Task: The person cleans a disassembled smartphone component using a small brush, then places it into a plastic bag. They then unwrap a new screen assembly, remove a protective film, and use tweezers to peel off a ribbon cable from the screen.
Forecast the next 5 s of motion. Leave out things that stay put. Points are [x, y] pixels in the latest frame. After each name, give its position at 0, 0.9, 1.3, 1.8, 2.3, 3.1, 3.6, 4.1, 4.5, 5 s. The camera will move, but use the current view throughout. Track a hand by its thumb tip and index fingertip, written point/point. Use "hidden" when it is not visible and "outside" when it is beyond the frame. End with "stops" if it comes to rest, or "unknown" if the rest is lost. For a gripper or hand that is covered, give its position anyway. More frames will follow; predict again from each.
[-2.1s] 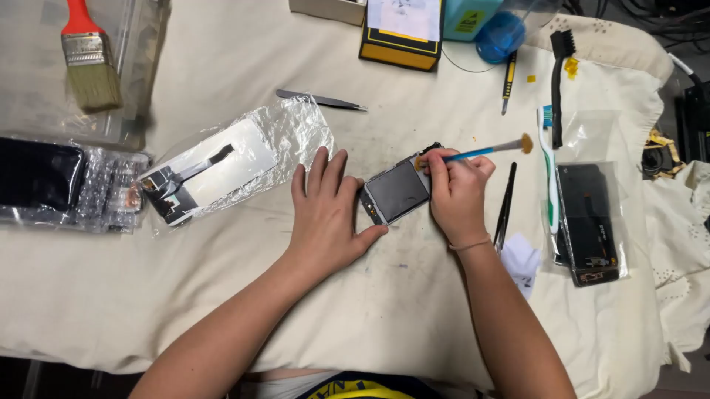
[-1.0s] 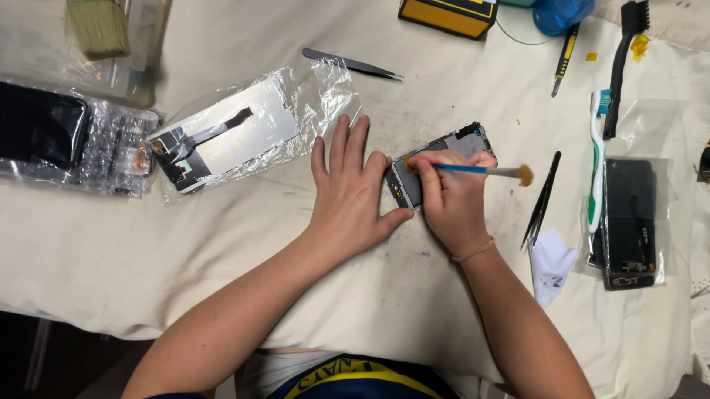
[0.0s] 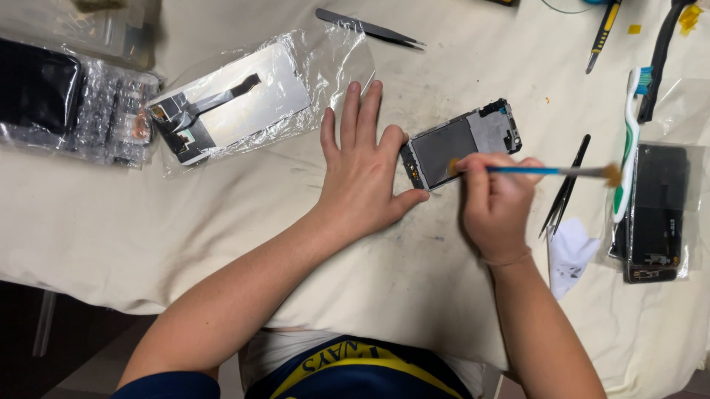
black smartphone frame: [460, 144] [476, 159] [473, 168] [473, 145] [475, 143] [472, 141] [473, 138] [492, 136] [487, 141] [490, 132]
thin blue double-ended brush: [532, 171] outside outside [704, 104] [655, 120] [631, 132] [582, 148] [618, 125] [598, 129] [524, 174]
left hand: [427, 199]/[397, 148] [431, 178]/[443, 147] [420, 188]/[450, 166] [421, 174]/[443, 148] [424, 171]/[446, 152] [422, 174]/[443, 151] [425, 170]/[445, 146] [441, 169]/[461, 149] [445, 165]/[461, 148] [448, 167]/[472, 143]
right hand: [477, 160]/[458, 173] outside outside [589, 98]/[577, 101] [554, 123]/[544, 125] [540, 120]/[528, 123] [497, 138]/[487, 140] [528, 124]/[521, 123] [514, 127]/[506, 125] [449, 158]/[445, 158]

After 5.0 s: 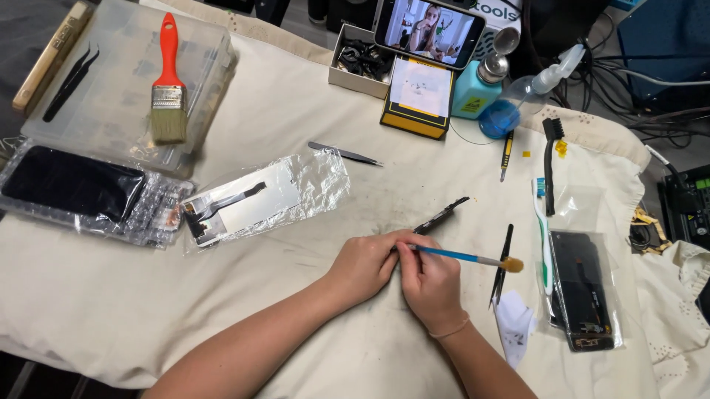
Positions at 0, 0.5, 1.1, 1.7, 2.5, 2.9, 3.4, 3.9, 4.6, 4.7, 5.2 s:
thin blue double-ended brush: [459, 256] [482, 260] [467, 264] [464, 260] [480, 256] [475, 253] [496, 243] [493, 245] [513, 231] [508, 236] [524, 237]
right hand: [404, 245]/[401, 245] [416, 246]/[412, 244] [401, 251]/[398, 251] [398, 252]/[395, 252] [418, 245]/[413, 244] [411, 245]/[408, 245] [433, 234]/[428, 233] [432, 233]/[428, 231] [446, 220]/[441, 223] [441, 224]/[438, 227] [457, 219]/[450, 220]

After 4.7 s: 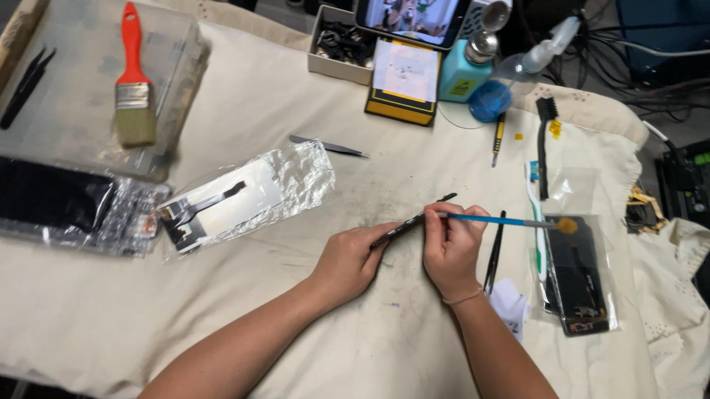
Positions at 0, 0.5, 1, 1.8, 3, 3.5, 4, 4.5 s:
thin blue double-ended brush: [499, 221] [516, 221] [537, 201] [519, 207] [448, 251] [448, 264] [462, 248] [485, 229]
right hand: [429, 211]/[426, 214] [446, 205]/[439, 206] [465, 192]/[458, 193] [447, 200]/[442, 201] [392, 236]/[391, 237] [384, 245]/[383, 244] [398, 234]/[394, 235] [422, 209]/[421, 214]

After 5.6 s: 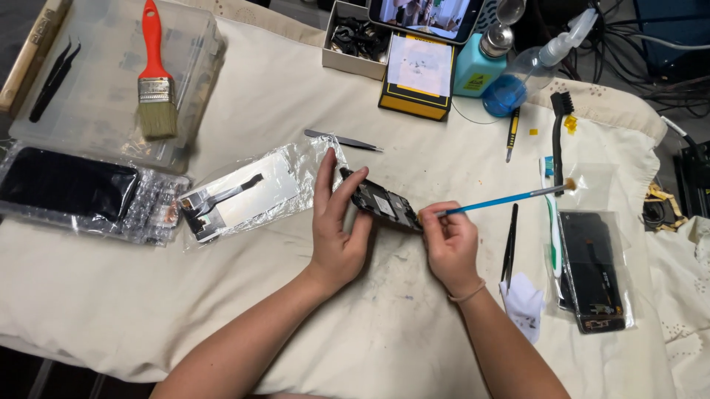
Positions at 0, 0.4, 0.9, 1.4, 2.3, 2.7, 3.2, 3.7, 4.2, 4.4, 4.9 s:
black smartphone frame: [384, 204] [402, 191] [403, 196] [433, 188] [431, 198] [424, 193] [418, 202] [427, 186] [429, 195] [433, 205] [434, 203]
thin blue double-ended brush: [499, 201] [458, 198] [558, 184] [578, 167] [576, 176] [547, 205] [538, 201] [518, 242] [542, 225] [579, 203] [585, 187]
left hand: [359, 207]/[363, 170] [408, 205]/[409, 162] [380, 240]/[428, 156] [414, 205]/[452, 168] [431, 216]/[454, 181] [419, 214]/[447, 183] [407, 220]/[448, 184] [405, 221]/[447, 181] [422, 219]/[451, 179] [435, 223]/[453, 182] [430, 222]/[454, 180]
right hand: [427, 212]/[425, 213] [401, 229]/[395, 225] [452, 178]/[444, 178] [471, 166]/[462, 169] [462, 175]/[453, 180] [432, 194]/[431, 199] [423, 200]/[422, 205] [410, 209]/[411, 210] [431, 197]/[430, 199] [459, 181]/[453, 186] [473, 179]/[462, 186]

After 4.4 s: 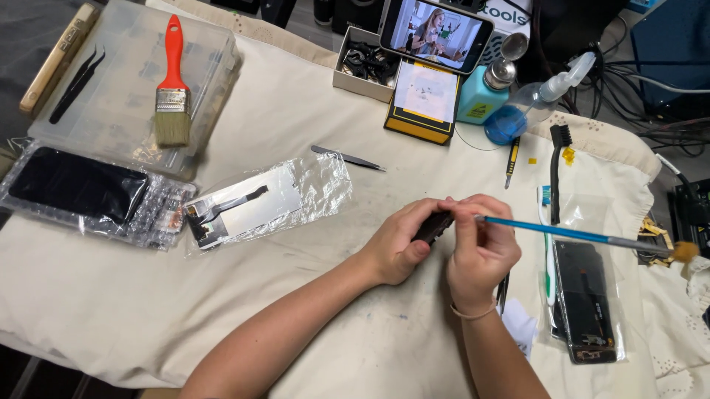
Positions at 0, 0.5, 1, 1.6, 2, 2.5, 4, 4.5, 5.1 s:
thin blue double-ended brush: [572, 234] [579, 219] [556, 261] [532, 266] [538, 257] [526, 268] [581, 230] [569, 200] [546, 246]
left hand: [434, 245]/[453, 205] [430, 243]/[454, 203] [434, 249]/[457, 206] [424, 244]/[448, 208] [417, 249]/[448, 207] [407, 257]/[451, 206] [438, 250]/[455, 210] [437, 247]/[453, 211] [431, 241]/[452, 204]
right hand: [459, 205]/[453, 209] [473, 204]/[461, 209] [455, 216]/[449, 219] [427, 236]/[424, 234] [430, 231]/[425, 230] [415, 240]/[415, 240] [476, 205]/[470, 212] [478, 199]/[476, 200] [435, 230]/[432, 230]

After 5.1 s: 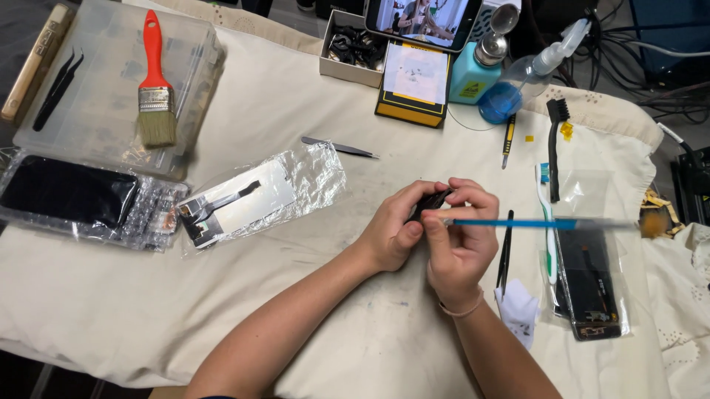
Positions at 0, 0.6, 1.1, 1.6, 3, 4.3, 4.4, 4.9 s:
black smartphone frame: [430, 204] [371, 204] [417, 196] [423, 195] [424, 197] [428, 193] stops
thin blue double-ended brush: [544, 224] [562, 189] [556, 180] [544, 171] [501, 180] [454, 218] [445, 223] [449, 224]
left hand: [425, 226]/[448, 187] [346, 195]/[368, 175] [396, 208]/[403, 188] [398, 211]/[416, 192] stops
right hand: [429, 213]/[427, 214] [471, 176]/[467, 175] [493, 164]/[483, 164] [482, 164]/[473, 170] [447, 178]/[439, 185] [399, 209]/[394, 212] [392, 216]/[388, 217] [395, 214]/[392, 216]

